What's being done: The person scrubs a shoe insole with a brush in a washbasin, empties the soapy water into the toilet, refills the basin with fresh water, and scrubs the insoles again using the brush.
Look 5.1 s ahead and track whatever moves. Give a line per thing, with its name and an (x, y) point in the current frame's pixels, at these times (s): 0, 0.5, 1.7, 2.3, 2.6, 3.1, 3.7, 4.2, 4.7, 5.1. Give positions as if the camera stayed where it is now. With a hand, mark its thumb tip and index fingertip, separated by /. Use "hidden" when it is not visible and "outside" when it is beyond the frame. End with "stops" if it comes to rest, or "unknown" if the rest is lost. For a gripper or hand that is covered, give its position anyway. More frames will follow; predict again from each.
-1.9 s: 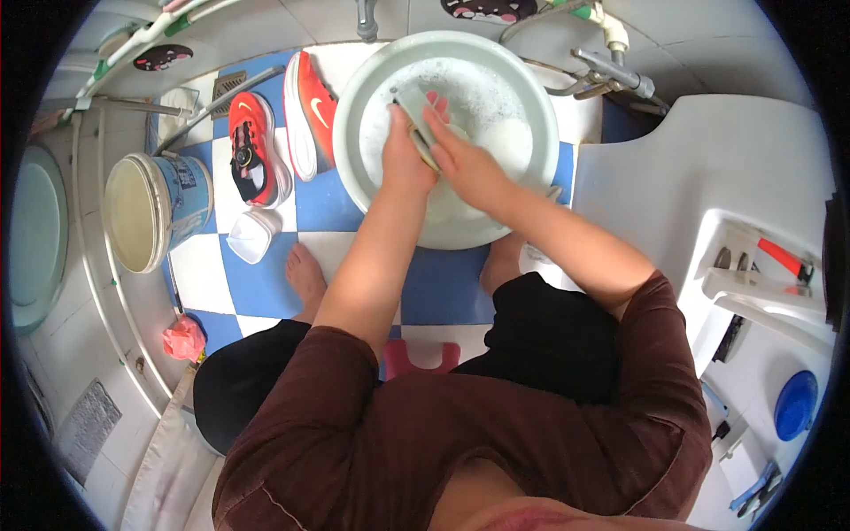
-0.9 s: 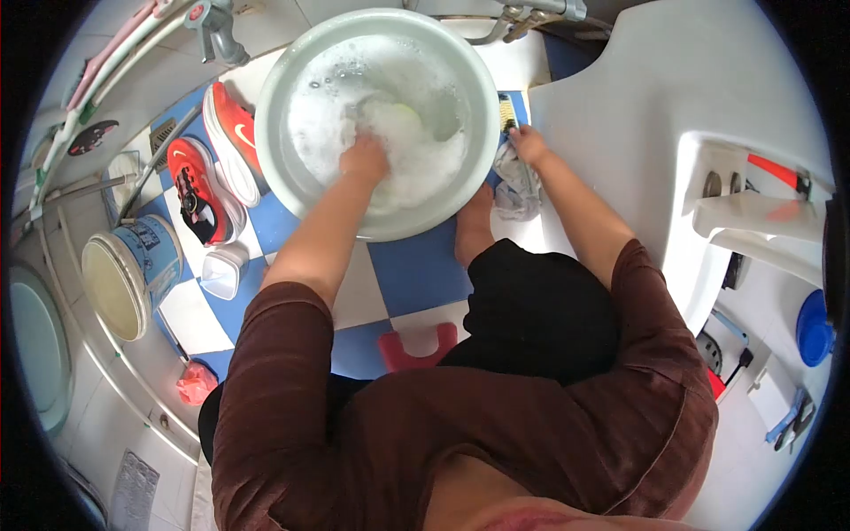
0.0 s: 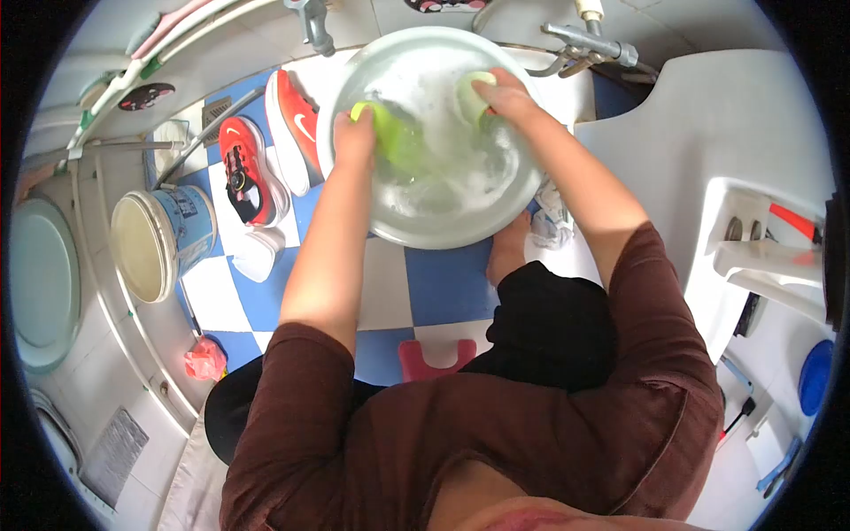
scrub brush with pale green handle: (548, 171) (536, 180) (536, 180) (536, 180) (536, 180) (561, 164) (465, 164) (447, 150) (469, 112) (462, 135)
lime green shoe insole: (392, 135) (425, 124) (437, 162) (420, 106) (431, 103) (424, 161) (426, 202) (435, 202) (428, 193) (433, 205)
lime green shoe insole: (475, 101) (444, 151) (439, 174) (422, 130) (435, 131) (446, 227) (414, 209) (430, 214) (417, 218) (411, 217)
left hand: (367, 107)/(362, 110) (410, 145)/(413, 143) (426, 157)/(422, 160) (418, 125)/(400, 106) (415, 122)/(422, 108) (424, 179)/(425, 151) (426, 175)/(423, 141) (425, 167)/(429, 145) (422, 175)/(427, 150) (437, 173)/(437, 162)
right hand: (472, 85)/(479, 82) (448, 131)/(454, 121) (439, 150)/(448, 130) (455, 104)/(441, 81) (464, 104)/(451, 82) (560, 145)/(569, 140) (458, 168)/(444, 137) (428, 156)/(411, 130) (469, 112)/(462, 90) (447, 146)/(449, 109)

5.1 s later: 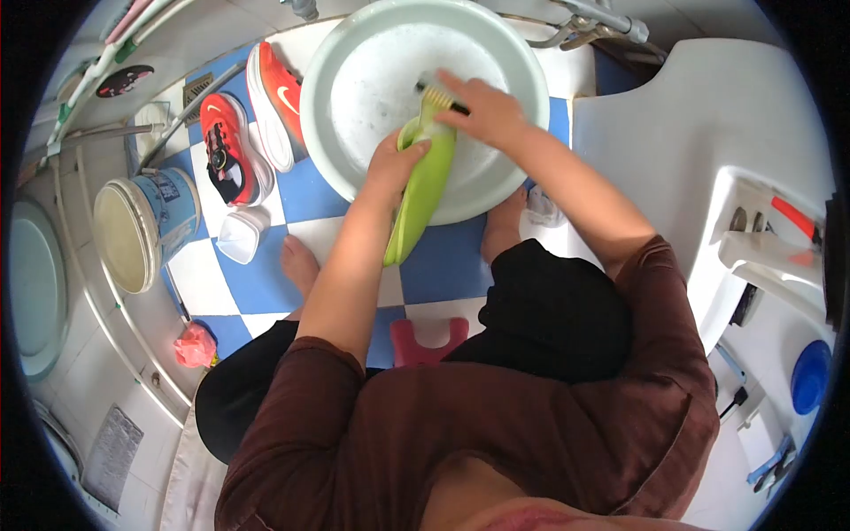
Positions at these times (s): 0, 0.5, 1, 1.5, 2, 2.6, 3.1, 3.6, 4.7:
scrub brush with pale green handle: (458, 104) (497, 111) (505, 82) (453, 147) (428, 129) (445, 111) (434, 125) (416, 135) (497, 87)
lime green shoe insole: (425, 179) (447, 172) (452, 152) (432, 164) (434, 167) (424, 173) (405, 180) (399, 173) (399, 160)
lime green shoe insole: (401, 192) (381, 168) (498, 159) stops
left hand: (429, 145)/(429, 133) (369, 126)/(373, 114) (461, 114)/(475, 108) (401, 119)/(419, 106) (396, 95)/(422, 92) (431, 135)/(436, 115) (405, 148)/(406, 122) (399, 121)/(398, 110) (417, 117)/(423, 108)
right hand: (440, 117)/(443, 77) (471, 112)/(469, 99) (484, 80)/(462, 71) (447, 147)/(434, 108) (429, 132)/(409, 95) (438, 120)/(416, 84) (416, 146)/(383, 114) (417, 145)/(389, 112) (463, 90)/(448, 56)

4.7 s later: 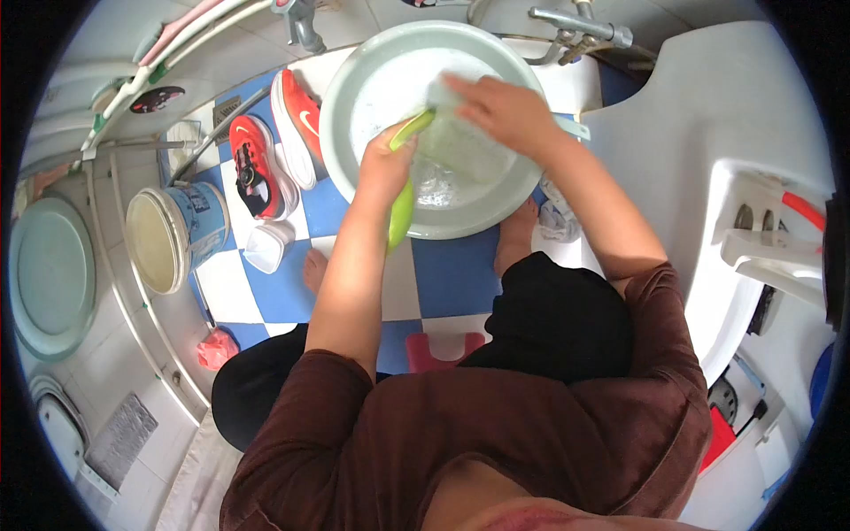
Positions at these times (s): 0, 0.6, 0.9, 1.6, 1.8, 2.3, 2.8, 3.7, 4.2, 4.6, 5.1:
scrub brush with pale green handle: (485, 105) (456, 126) (455, 129) (453, 126) (450, 142) (461, 128) (482, 103) (468, 106) (467, 102) (476, 92) (473, 146)
lime green shoe insole: (405, 177) (409, 187) (412, 189) (416, 193) (419, 188) (419, 186) (416, 181) (419, 175) (414, 180) (412, 177) (417, 171)
left hand: (420, 137)/(425, 129) (416, 140)/(421, 124) (420, 140)/(422, 125) (420, 137)/(422, 129) (418, 137)/(419, 125) (418, 136)/(416, 124) (413, 132)/(414, 125) (431, 137)/(436, 118) (427, 139)/(429, 124) (423, 132)/(424, 117) (422, 120)/(419, 100)
right hand: (458, 110)/(443, 80) (432, 138)/(412, 111) (438, 132)/(420, 106) (428, 137)/(409, 112) (425, 144)/(406, 116) (432, 139)/(417, 113) (456, 107)/(451, 78) (440, 120)/(442, 115) (438, 115)/(440, 114) (439, 87)/(441, 91) (433, 148)/(426, 112)

